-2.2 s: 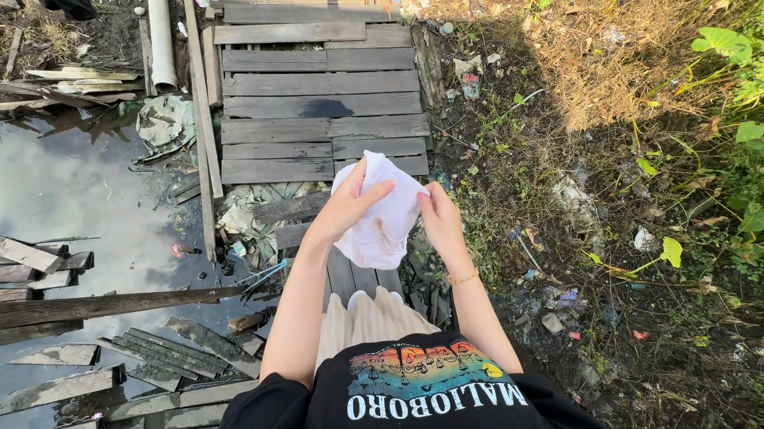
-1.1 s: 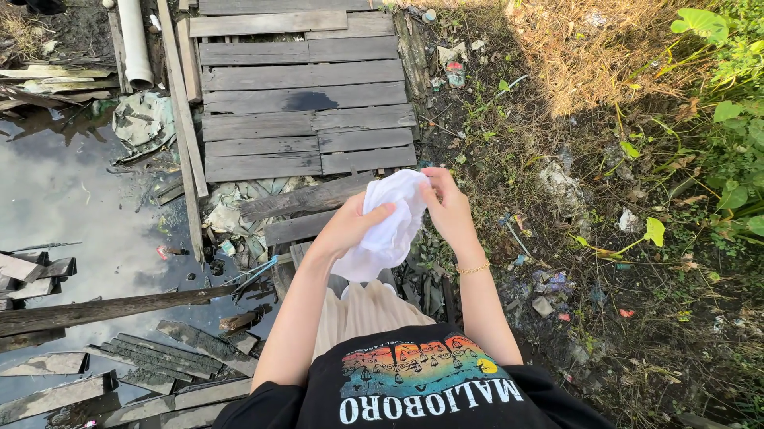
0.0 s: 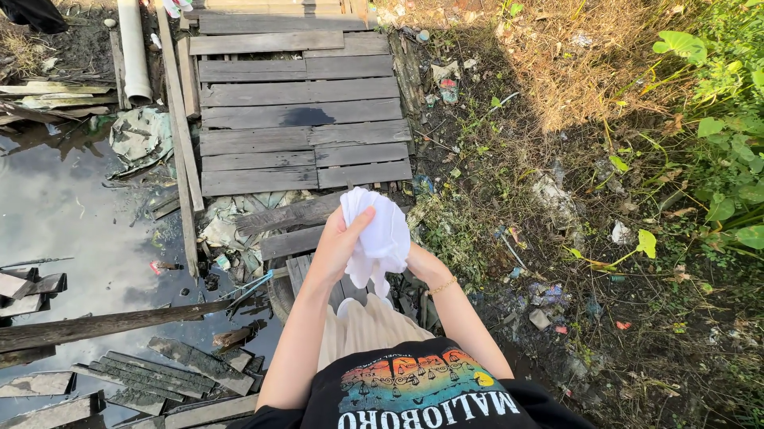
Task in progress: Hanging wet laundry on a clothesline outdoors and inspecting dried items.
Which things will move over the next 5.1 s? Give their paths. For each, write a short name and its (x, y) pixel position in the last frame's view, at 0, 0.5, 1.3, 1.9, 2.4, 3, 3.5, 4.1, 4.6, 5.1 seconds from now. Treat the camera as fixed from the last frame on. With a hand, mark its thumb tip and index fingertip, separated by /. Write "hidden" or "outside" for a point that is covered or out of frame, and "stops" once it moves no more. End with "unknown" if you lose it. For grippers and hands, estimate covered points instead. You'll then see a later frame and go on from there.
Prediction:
white shirt: (377, 238) (380, 229) (371, 224) (370, 236) (380, 223) (388, 229) (373, 228) (372, 229) (375, 236) (415, 224)
left hand: (369, 210)/(376, 203) (344, 205)/(350, 198) (334, 202)/(340, 195) (336, 204)/(344, 200) (337, 201)/(345, 197) (343, 203)/(351, 198) (345, 204)/(353, 200) (350, 205)/(359, 199) (354, 205)/(373, 203) (389, 250)/(382, 229)
right hand: (381, 237)/(370, 241) (445, 204)/(440, 193) (464, 199)/(448, 203) (424, 234)/(433, 256) (471, 200)/(459, 204) (484, 201)/(475, 210) (458, 215)/(449, 224) (476, 200)/(484, 192) (401, 242)/(401, 223) (468, 193)/(470, 190)

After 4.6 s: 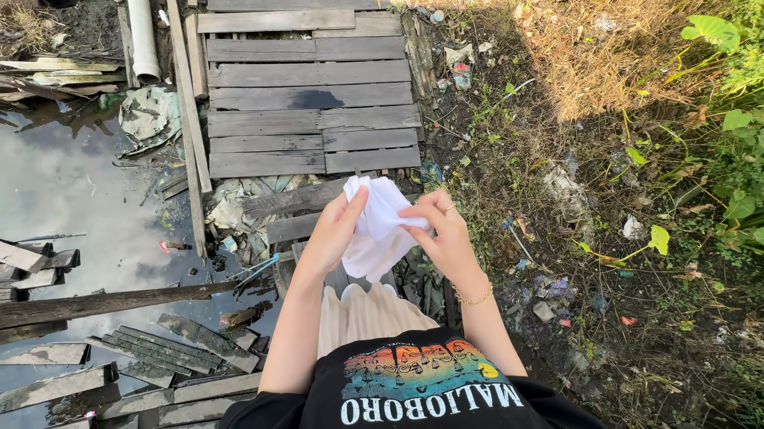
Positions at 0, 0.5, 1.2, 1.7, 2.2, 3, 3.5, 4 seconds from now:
white shirt: (378, 224) (420, 213) (434, 211) (448, 201) (428, 159) (387, 12) outside outside
left hand: (358, 191)/(377, 189) (393, 238)/(387, 217) (325, 212)/(319, 183) (321, 182)/(313, 186) (316, 149)/(313, 159) (302, 22)/(284, 10) outside outside
right hand: (405, 231)/(406, 211) (476, 183)/(479, 179) (560, 164)/(560, 164) (556, 164)/(565, 163) (530, 112)/(538, 109) outside outside outside

